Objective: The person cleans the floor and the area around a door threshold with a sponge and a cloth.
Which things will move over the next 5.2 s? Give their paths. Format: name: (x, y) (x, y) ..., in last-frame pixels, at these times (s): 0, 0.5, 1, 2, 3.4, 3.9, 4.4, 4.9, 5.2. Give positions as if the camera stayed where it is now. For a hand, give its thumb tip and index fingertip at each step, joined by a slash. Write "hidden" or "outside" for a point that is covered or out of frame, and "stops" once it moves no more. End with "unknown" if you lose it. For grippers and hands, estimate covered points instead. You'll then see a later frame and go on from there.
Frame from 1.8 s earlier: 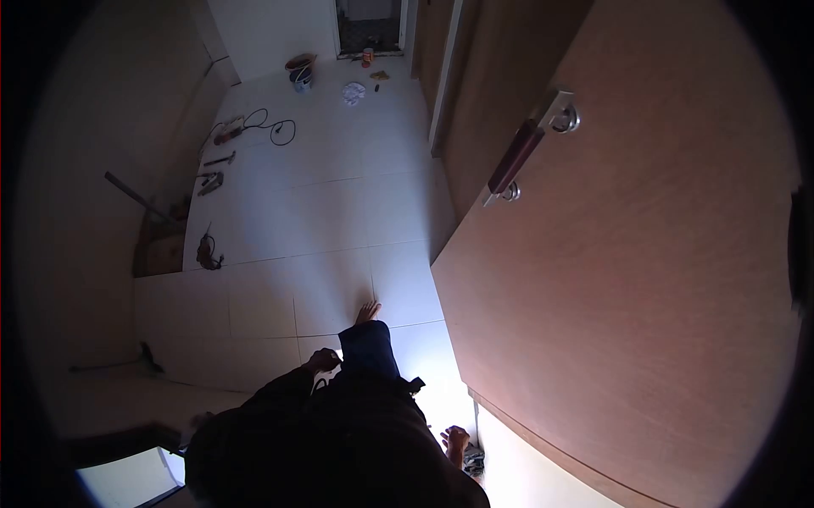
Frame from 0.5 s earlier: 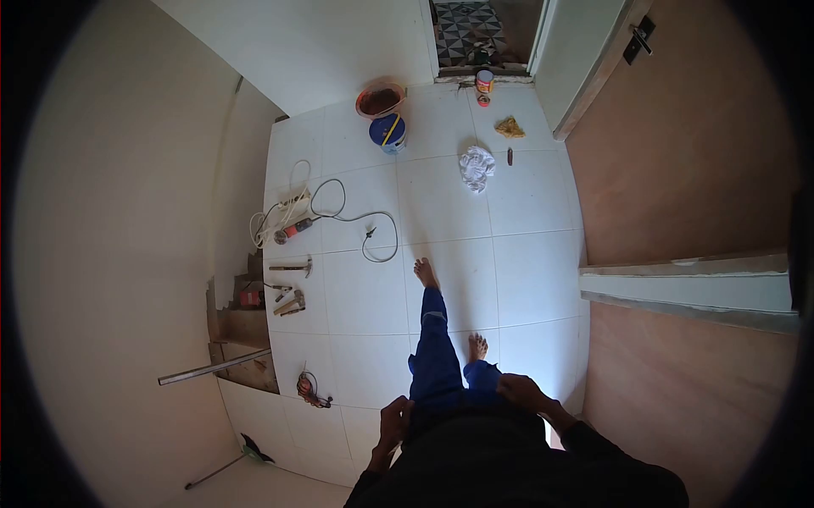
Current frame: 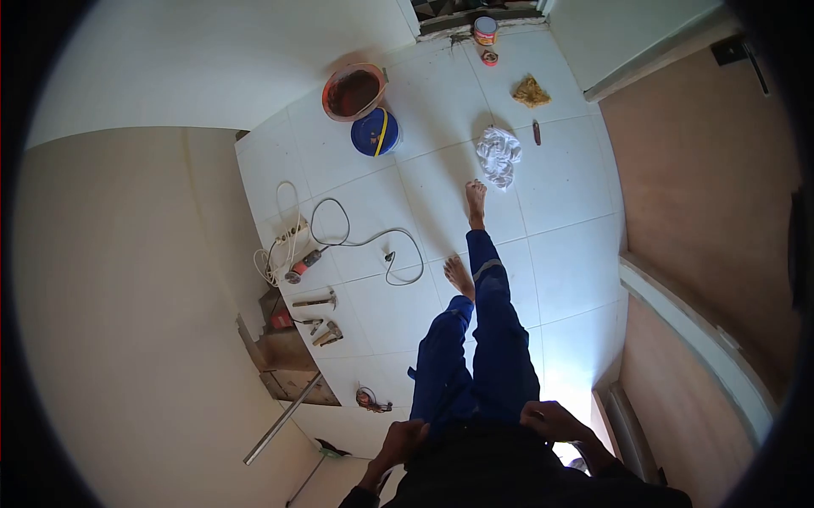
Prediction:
white cloth: (499, 156) (499, 156) (442, 82) (430, 104) (465, 155) stops
yellow sponge: (530, 91) (530, 91) (530, 91) (530, 91) (528, 91) (451, 82) (448, 53) (449, 43) (450, 40)
left hand: (428, 426)/(418, 432) (400, 134)/(397, 123) (359, 94)/(353, 87) (367, 100)/(362, 95) (432, 123)/(437, 110) (430, 88)/(424, 79) (423, 74)/(410, 69) stops
right hand: (521, 419)/(524, 420) (483, 158)/(483, 135) (431, 69)/(435, 56) (418, 102)/(414, 87) (525, 97)/(531, 86) (448, 96)/(447, 83) (445, 64)/(443, 54) (452, 53)/(450, 42) (455, 47)/(450, 40)

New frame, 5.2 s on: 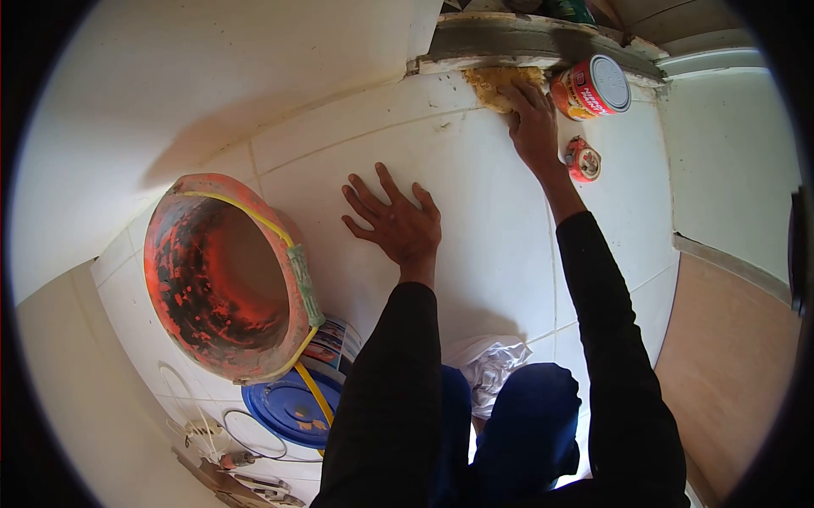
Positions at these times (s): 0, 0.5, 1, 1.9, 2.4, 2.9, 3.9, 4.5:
white cloth: (490, 366) (490, 366) (484, 368) (416, 143) (452, 151) (383, 145) (527, 290) (527, 243)
yellow sponge: (501, 86) (506, 90) (510, 104) stops
left hand: (415, 186)/(378, 166) (416, 186)/(377, 164) (413, 187)/(375, 166) (436, 200)/(376, 175) (413, 190)/(388, 182) (449, 214)/(433, 213) (432, 204)/(429, 217) (431, 203)/(427, 217)
right hand: (511, 109)/(503, 86) (509, 116)/(506, 97) (484, 381)/(466, 361) (410, 152)/(411, 117) (431, 156)/(434, 121) (368, 169)/(352, 140) (520, 304)/(533, 278) (526, 237)/(540, 213)

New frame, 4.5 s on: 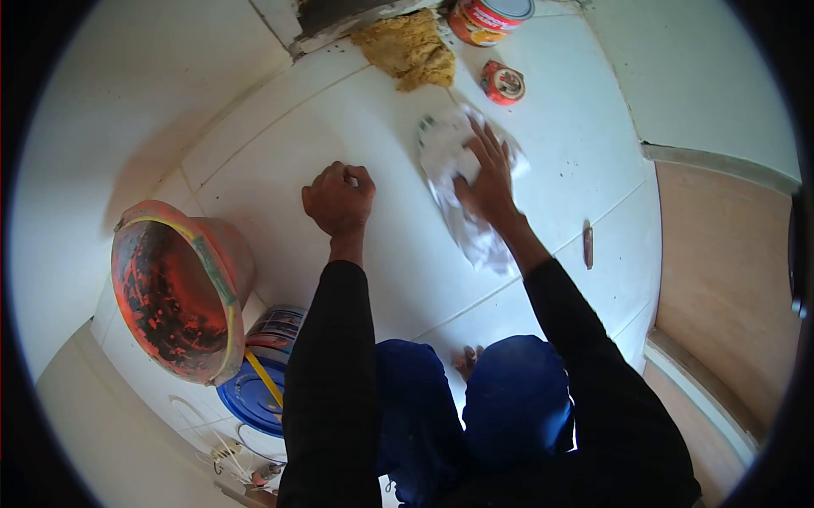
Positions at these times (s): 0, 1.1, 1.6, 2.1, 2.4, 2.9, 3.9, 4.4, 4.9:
white cloth: (468, 184) (539, 341) (528, 326) (501, 261) (506, 262) (518, 304) (530, 336) (520, 289) (511, 267)
left hand: (347, 168)/(347, 183) (532, 307)/(523, 292) (525, 277)/(507, 274) (398, 228)/(375, 209) (395, 230)/(375, 213) (426, 172)/(398, 89) (339, 196)/(302, 142) (391, 218)/(378, 168) (388, 213)/(369, 166)
right hand: (457, 176)/(464, 147) (580, 281)/(572, 298) (549, 244)/(534, 224) (465, 126)/(456, 92) (473, 138)/(461, 110) (507, 210)/(498, 182) (516, 239)/(509, 212) (500, 188)/(485, 158) (466, 123)/(454, 94)

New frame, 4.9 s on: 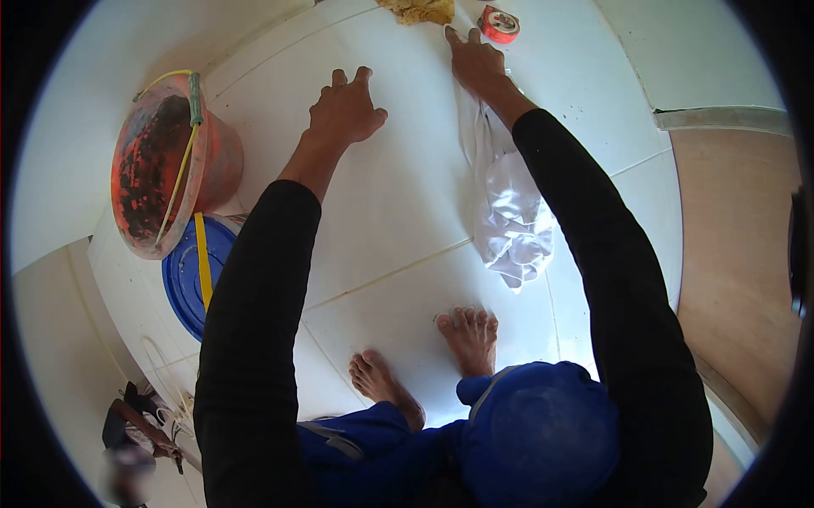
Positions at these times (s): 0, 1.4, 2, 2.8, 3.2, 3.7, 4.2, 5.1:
white cloth: (511, 210) (547, 344) (546, 357) (639, 313) (615, 286) (615, 286) (614, 273) (599, 269)
left hand: (374, 115)/(362, 74) (360, 126)/(360, 73) (403, 159)/(420, 109) (522, 93)/(544, 79) (555, 94)/(561, 73) (545, 87)/(553, 75) stops
right hand: (461, 56)/(450, 31) (553, 301)/(550, 270) (556, 237)/(575, 212) (692, 284)/(705, 264) (549, 266)/(576, 229) (541, 218)/(569, 199) (609, 207)/(635, 199) (599, 195)/(612, 182)

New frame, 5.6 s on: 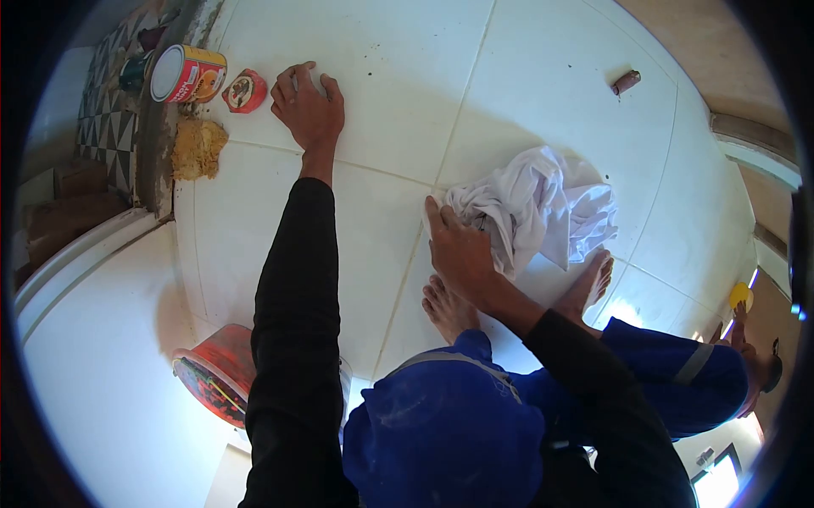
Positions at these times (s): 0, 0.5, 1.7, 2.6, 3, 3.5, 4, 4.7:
white cloth: (532, 210) (543, 207) (490, 25) (535, 7) (465, 101) (628, 172) (504, 63) (633, 150)
dark red utility knife: (625, 83) (625, 83) (625, 83) (625, 83) (625, 83) (671, 152) (705, 214) (705, 214)
left hand: (327, 78)/(313, 65) (320, 77)/(307, 66) (272, 174)/(254, 170) (276, 171)/(260, 167) (278, 168)/(259, 168) (282, 165)/(262, 167) (280, 165)/(264, 167) (276, 162)/(259, 166)
right hand: (439, 237)/(433, 200) (458, 224)/(459, 177) (451, 5)/outside outside (385, 121)/(392, 64) (620, 137)/(644, 135) (427, 67)/(434, 24) (647, 150)/(661, 150)

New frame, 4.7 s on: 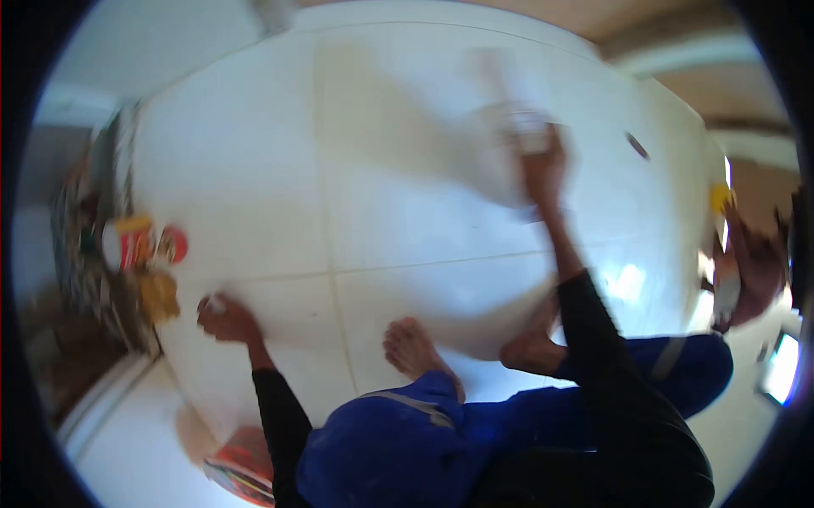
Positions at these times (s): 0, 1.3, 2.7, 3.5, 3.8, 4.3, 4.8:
white cloth: (511, 140) (535, 260) (661, 283) (666, 274) (630, 271) (563, 254) (569, 216)
left hand: (215, 293)/(205, 299) (525, 101)/(556, 80) (515, 231)/(545, 205) (479, 213)/(507, 178) (497, 187)/(506, 155) (537, 258)/(542, 211) (533, 169)/(525, 180)
right hand: (511, 138)/(533, 126) (505, 274)/(524, 237) (661, 290)/(670, 289) (683, 265)/(687, 268) (650, 278)/(646, 266) (575, 233)/(580, 222) (629, 154)/(632, 168)

